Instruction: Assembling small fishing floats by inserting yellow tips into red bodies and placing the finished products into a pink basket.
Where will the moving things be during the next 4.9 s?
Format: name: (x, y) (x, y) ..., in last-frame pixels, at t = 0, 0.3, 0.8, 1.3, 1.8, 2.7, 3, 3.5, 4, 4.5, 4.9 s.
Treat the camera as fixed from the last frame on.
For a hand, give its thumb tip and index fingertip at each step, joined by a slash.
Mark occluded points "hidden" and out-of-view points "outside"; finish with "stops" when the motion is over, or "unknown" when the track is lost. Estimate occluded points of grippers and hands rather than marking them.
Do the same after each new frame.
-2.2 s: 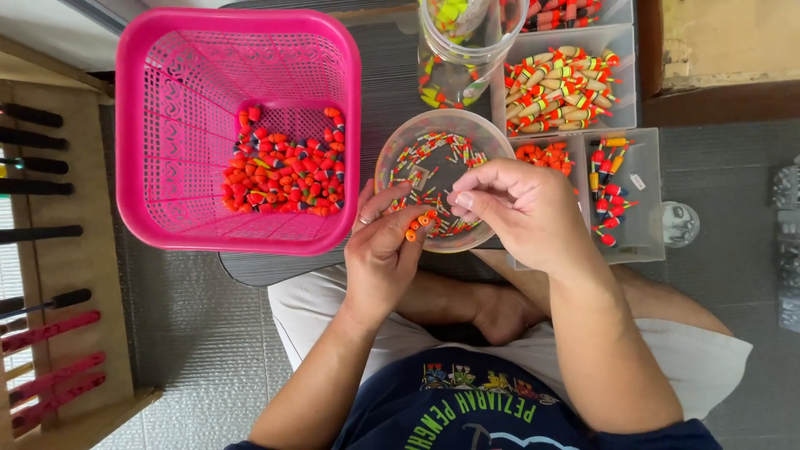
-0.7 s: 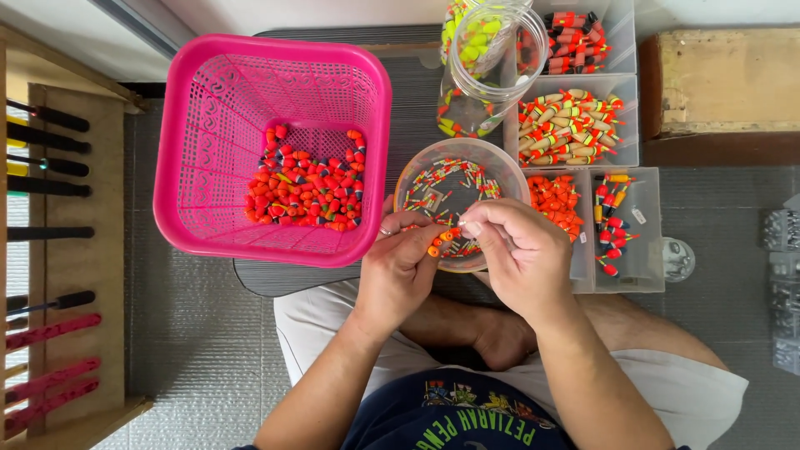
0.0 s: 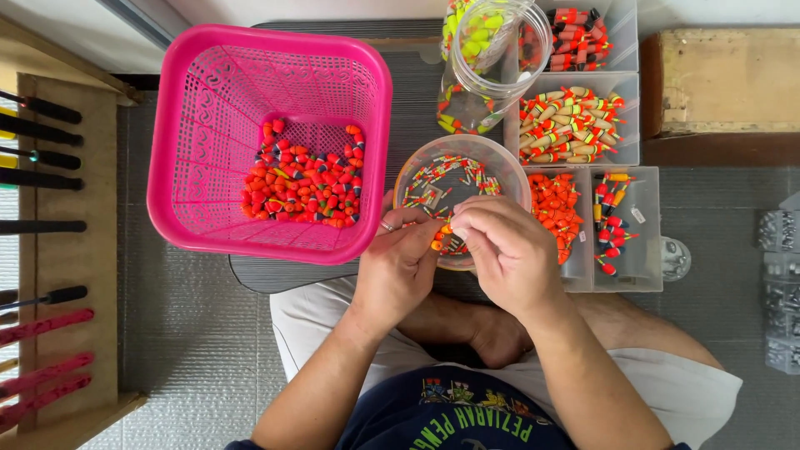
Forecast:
thin striped float tip: hidden hidden hidden hidden hidden (469, 218) (464, 221) (466, 221) (449, 241) hidden hidden
right hand: (460, 220)/(455, 229) (457, 219)/(449, 217) (488, 198)/(473, 185) (455, 216)/(456, 215) (458, 200)/(447, 194) (479, 211)/(469, 206) (474, 211)/(473, 212) (478, 208)/(477, 218) (460, 234)/(454, 250) (464, 234)/(457, 253) (486, 193)/(470, 187)

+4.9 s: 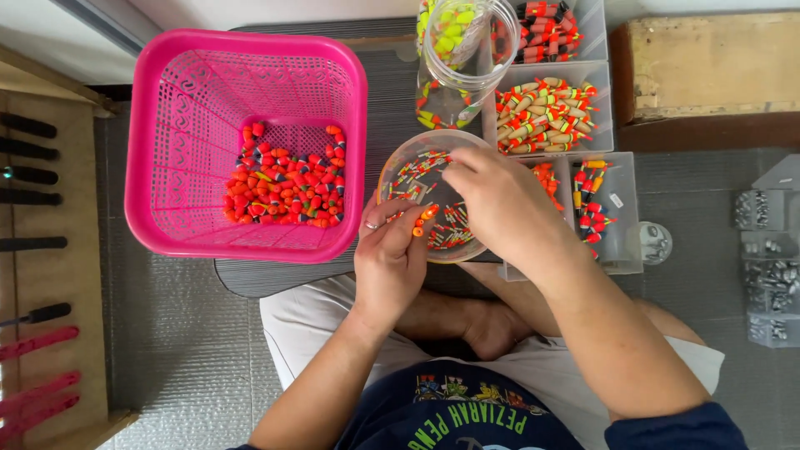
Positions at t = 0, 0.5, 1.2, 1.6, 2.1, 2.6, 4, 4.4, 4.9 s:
thin striped float tip: hidden hidden (460, 210) (431, 227) hidden hidden hidden hidden hidden
right hand: (468, 184)/(452, 179) (455, 209)/(458, 202) (469, 210)/(458, 202) (440, 225)/(437, 219) (435, 221)/(428, 220) (480, 190)/(472, 183) (439, 224)/(448, 217) (436, 227)/(439, 225) (443, 219)/(455, 208)

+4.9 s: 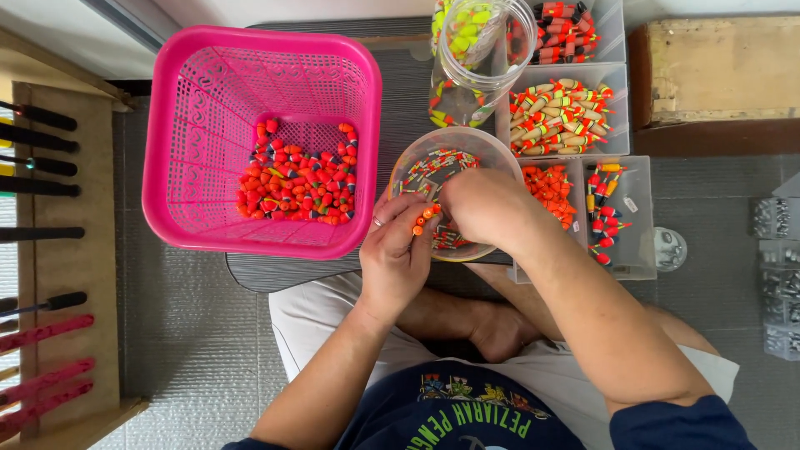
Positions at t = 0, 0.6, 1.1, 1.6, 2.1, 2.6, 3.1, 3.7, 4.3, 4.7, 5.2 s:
orange float with red top: (418, 230) (420, 230) (423, 229) (426, 228) (427, 225) (427, 225) (430, 224) (416, 215) (401, 234) stops
thin striped float tip: hidden (442, 191) (430, 215) hidden hidden hidden hidden hidden hidden hidden hidden
left hand: (434, 216)/(431, 205) (436, 217)/(431, 206) (438, 218)/(433, 207) (438, 216)/(435, 206) (441, 217)/(437, 210) (442, 223)/(438, 213) (441, 221)/(435, 228) (444, 217)/(452, 216) (430, 225)/(436, 225) stops
right hand: (453, 220)/(465, 209) (463, 187)/(451, 186) (435, 209)/(433, 205) (430, 209)/(432, 210) (430, 208)/(429, 211) (436, 207)/(442, 209) (431, 209)/(435, 209) (523, 158)/(515, 146) (463, 202)/(464, 193) (439, 225)/(459, 209) (447, 216)/(457, 205)

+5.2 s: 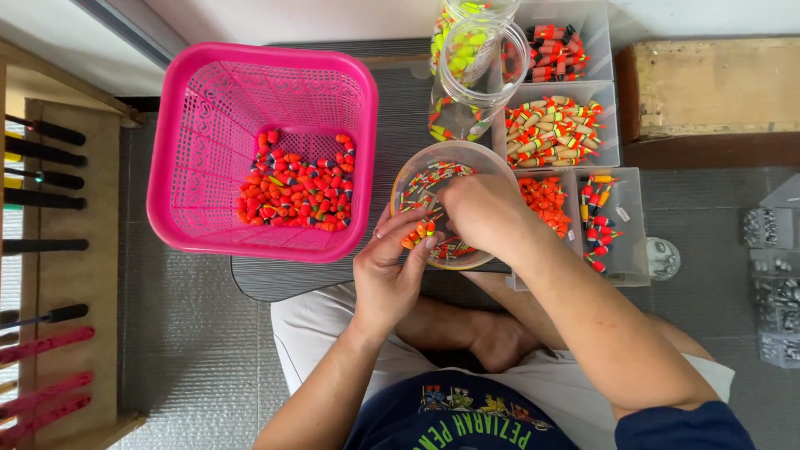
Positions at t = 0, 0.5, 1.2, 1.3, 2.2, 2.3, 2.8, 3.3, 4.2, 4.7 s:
yellow-green float with red top: (430, 229) (430, 228) (432, 229) (433, 229) (442, 225) stops
yellow-green float with red top: (421, 231) (423, 231) (424, 233) (424, 233) (435, 232) stops
orange float with red top: (414, 238) (416, 237) (416, 239) (416, 239) (428, 237) stops
orange float with red top: (408, 244) (409, 243) (410, 245) (411, 246) (423, 244) stops
right hand: (448, 225)/(457, 215) (465, 195)/(468, 200) (456, 235)/(463, 229) (455, 242)/(461, 235) (455, 212)/(445, 215) (457, 212)/(446, 214) (468, 218)/(462, 214) (454, 232)/(459, 224) (454, 206)/(448, 206) (455, 215)/(451, 221)

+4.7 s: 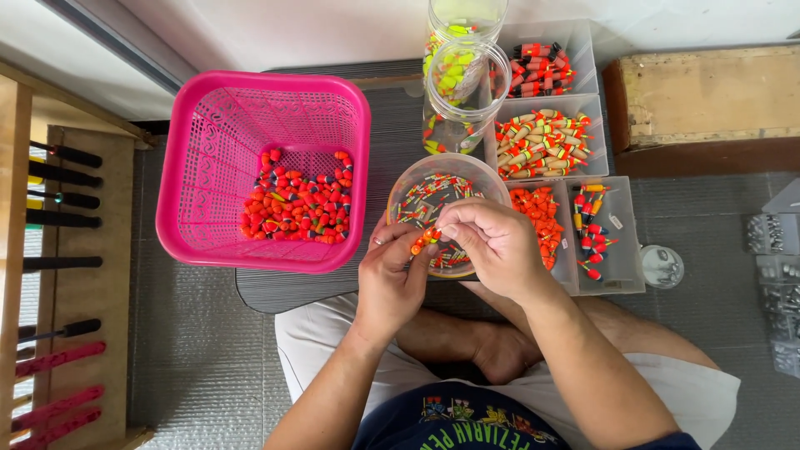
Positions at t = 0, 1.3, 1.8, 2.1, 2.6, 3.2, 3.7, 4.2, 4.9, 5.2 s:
yellow-green float with red top: (436, 234) (438, 231) (441, 229) (437, 232) (444, 218) (494, 212) (532, 239) (585, 144) hidden hidden
yellow-green float with red top: (429, 238) (429, 235) (433, 234) (430, 236) (435, 221) hidden hidden hidden hidden (443, 260)
orange float with red top: (421, 243) (423, 240) (427, 239) (426, 241) (428, 228) (422, 231) (423, 240) (430, 251) (446, 257) (434, 260)
orange float with red top: (415, 249) (420, 248) (422, 246) (423, 249) (423, 235) (409, 243) (409, 251) (417, 260) (437, 259) (505, 225)
left hand: (434, 242)/(430, 239) (434, 240)/(429, 231) (437, 241)/(430, 232) (438, 243)/(431, 232) (440, 231)/(432, 222) (438, 243)/(448, 237) (439, 254)/(444, 246) (442, 265)/(451, 256) (465, 268)/(473, 264) (459, 271)/(470, 266)
right hand: (443, 225)/(440, 231) (447, 225)/(440, 223) (455, 224)/(447, 225) (447, 226)/(438, 227) (457, 230)/(447, 208) (510, 192)/(473, 176) (551, 226)/(522, 196) (665, 107)/(585, 85) (451, 248)/(442, 239) (508, 218)/(501, 204)

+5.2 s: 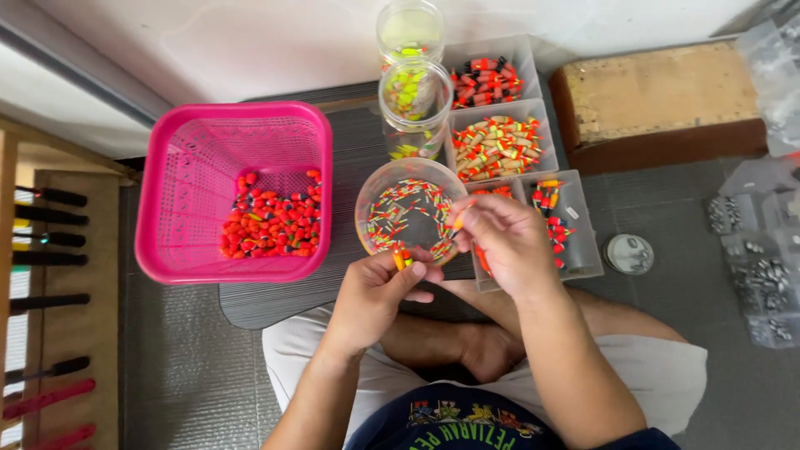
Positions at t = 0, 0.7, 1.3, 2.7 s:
yellow-green float with red top: (408, 257) (412, 261) (415, 265) (458, 170)
orange float with red top: (399, 259) (403, 262) (507, 179) hidden
orange float with red top: (460, 220) (540, 197) hidden hidden
left hand: (422, 266)/(434, 261) (428, 270)/(438, 263) (431, 276)/(441, 270) (376, 266)/(411, 256)
right hand: (462, 214)/(455, 202) (548, 201)/(551, 184) (525, 174)/(512, 167) (483, 161)/(466, 147)

